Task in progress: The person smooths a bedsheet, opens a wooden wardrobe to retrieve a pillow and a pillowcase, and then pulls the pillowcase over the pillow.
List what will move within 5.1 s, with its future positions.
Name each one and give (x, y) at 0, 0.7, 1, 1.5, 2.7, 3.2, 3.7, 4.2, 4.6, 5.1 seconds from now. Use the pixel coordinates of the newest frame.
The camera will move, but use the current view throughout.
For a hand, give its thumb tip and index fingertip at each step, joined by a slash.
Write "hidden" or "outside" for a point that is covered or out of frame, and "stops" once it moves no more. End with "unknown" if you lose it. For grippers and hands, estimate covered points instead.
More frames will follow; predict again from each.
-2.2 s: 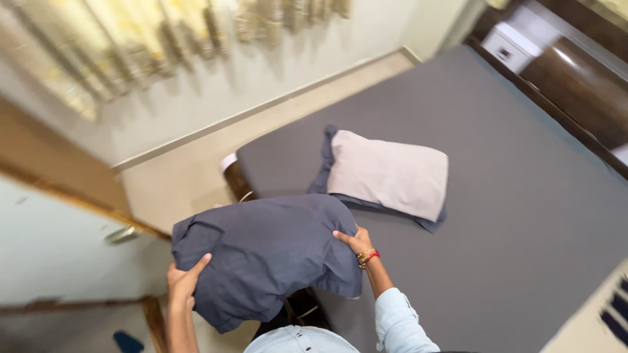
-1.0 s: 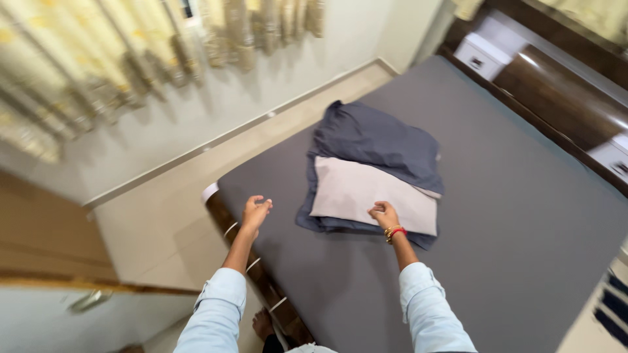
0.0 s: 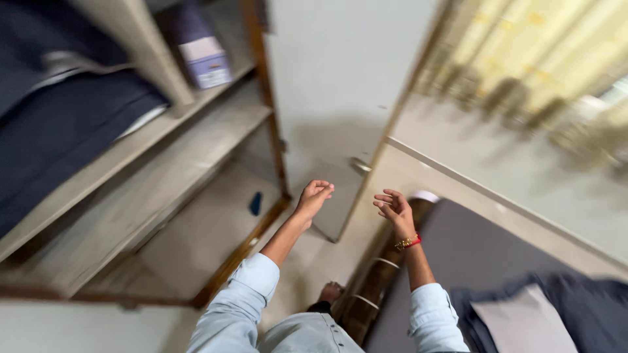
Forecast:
dark grey pillow with logo: (44, 44) (44, 44) (44, 44) outside outside (138, 169) (362, 203) outside outside outside
left hand: (331, 187)/(328, 185) (73, 189)/(86, 188) outside outside outside (105, 197)/(107, 179) (314, 188)/(320, 181) (458, 296)/(461, 299) outside outside
right hand: (381, 204)/(384, 192) (215, 183)/(215, 168) (128, 139)/(131, 138) outside/(21, 101) (102, 132)/(89, 131) (264, 177)/(253, 171) (409, 258)/(401, 250) outside outside outside

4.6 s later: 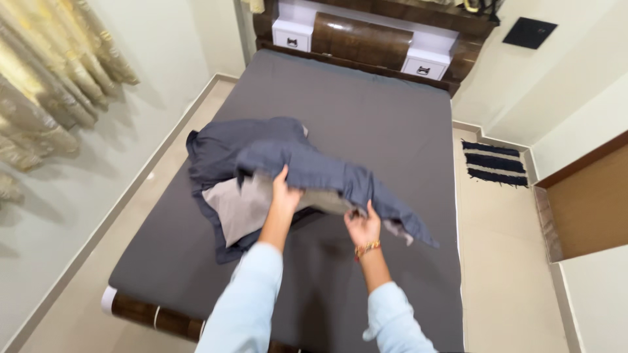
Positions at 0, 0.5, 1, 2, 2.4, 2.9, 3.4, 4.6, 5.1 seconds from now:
dark grey pillow with logo: (329, 181) (340, 198) stops
left hand: (285, 163)/(292, 161) (282, 186)/(280, 187) (196, 252)/(199, 249) outside unknown
right hand: (370, 199)/(360, 202) (340, 211)/(336, 212) (255, 229)/(252, 232) outside outside unknown

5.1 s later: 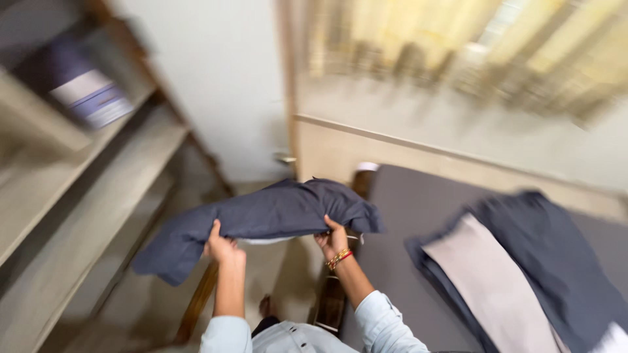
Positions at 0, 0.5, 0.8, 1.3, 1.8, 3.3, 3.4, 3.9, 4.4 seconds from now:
dark grey pillow: (265, 218) (422, 254) (560, 297) (605, 292) stops
wooden wardrobe door: (226, 88) (226, 88) (226, 88) (226, 88) (226, 88) (144, 54) (135, 46) (77, 93) (26, 89)
left hand: (218, 222)/(216, 228) (375, 222)/(370, 228) (509, 242)/(501, 245) (457, 237)/(446, 236) (326, 197)/(316, 196) outside outside (23, 232)/(17, 233) (16, 195)/outside
right hand: (326, 216)/(322, 218) (460, 300)/(456, 298) outside (513, 300)/(502, 295) (366, 190)/(359, 186) (233, 120)/(227, 122) (224, 130)/(219, 130) (153, 187)/(157, 196) (65, 207)/(80, 217)

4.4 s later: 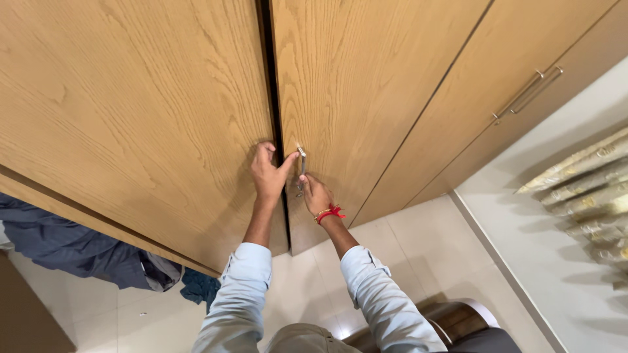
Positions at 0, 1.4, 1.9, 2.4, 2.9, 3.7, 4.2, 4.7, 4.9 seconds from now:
wooden wardrobe door: (363, 98) (353, 129) (353, 129) hidden hidden hidden hidden hidden hidden
wooden wardrobe door: (157, 108) (212, 174) hidden hidden hidden hidden hidden hidden hidden
left hand: (295, 152)/(272, 150) (352, 283)/(345, 264) outside outside outside outside outside outside outside
right hand: (302, 175)/(300, 184) (379, 273)/(381, 273) outside outside outside outside outside outside outside

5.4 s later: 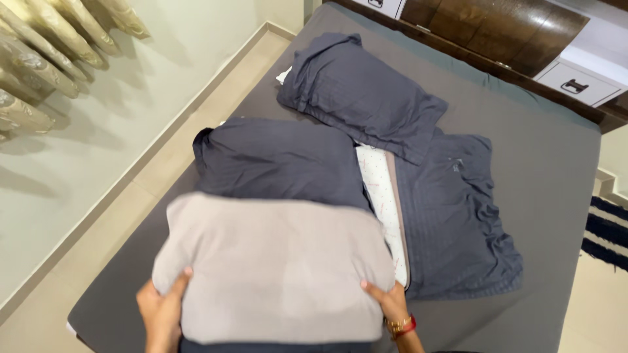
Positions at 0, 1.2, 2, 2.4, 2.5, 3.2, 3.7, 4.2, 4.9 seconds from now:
beige and dark grey pillow: (278, 273) (327, 133) (326, 138) (311, 137) (309, 140) (299, 113) (298, 121) (282, 177) (265, 240)
left hand: (190, 269)/(182, 263) (298, 164)/(293, 135) (297, 170)/(295, 144) (281, 165)/(279, 146) (279, 167)/(278, 147) (283, 163)/(268, 120) (292, 178)/(271, 168) (254, 228)/(247, 215) (217, 309)/(211, 290)
right hand: (364, 281)/(371, 272) (322, 181)/(350, 154) (318, 179)/(346, 158) (305, 185)/(331, 160) (305, 187)/(331, 162) (328, 157)/(354, 140) (346, 144)/(351, 146) (321, 249)/(326, 250) (424, 223)/(428, 197)

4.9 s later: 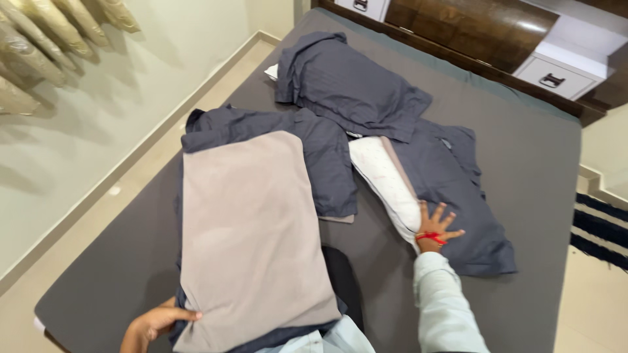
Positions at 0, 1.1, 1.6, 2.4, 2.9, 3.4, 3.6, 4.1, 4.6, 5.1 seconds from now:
beige and dark grey pillow: (253, 240) (244, 202) (264, 222) (252, 240) (276, 195) (276, 195) (276, 195) (276, 195) (243, 241) (252, 256)
dark grey pillowcase: (299, 147) (287, 102) (346, 129) (350, 143) (326, 133) (286, 120) (319, 72) (345, 112) stops
white patterned pillow: hidden hidden (317, 43) (347, 47) stops
left hand: (199, 311)/(194, 293) (194, 172)/(190, 180) (229, 217)/(219, 222) (209, 263)/(194, 267) (304, 124)/(281, 90) (269, 71)/(269, 69) (351, 12)/outside (237, 184)/(221, 175) (216, 215)/(200, 212) (212, 237)/(214, 241)
right hand: (417, 223)/(420, 196) (311, 114)/(338, 111) (365, 163)/(399, 157) (381, 162)/(422, 159) (358, 140)/(343, 121) (323, 123)/(301, 100) (381, 84)/(368, 58) (354, 163)/(365, 155) (295, 224)/(301, 218) (334, 233)/(338, 229)

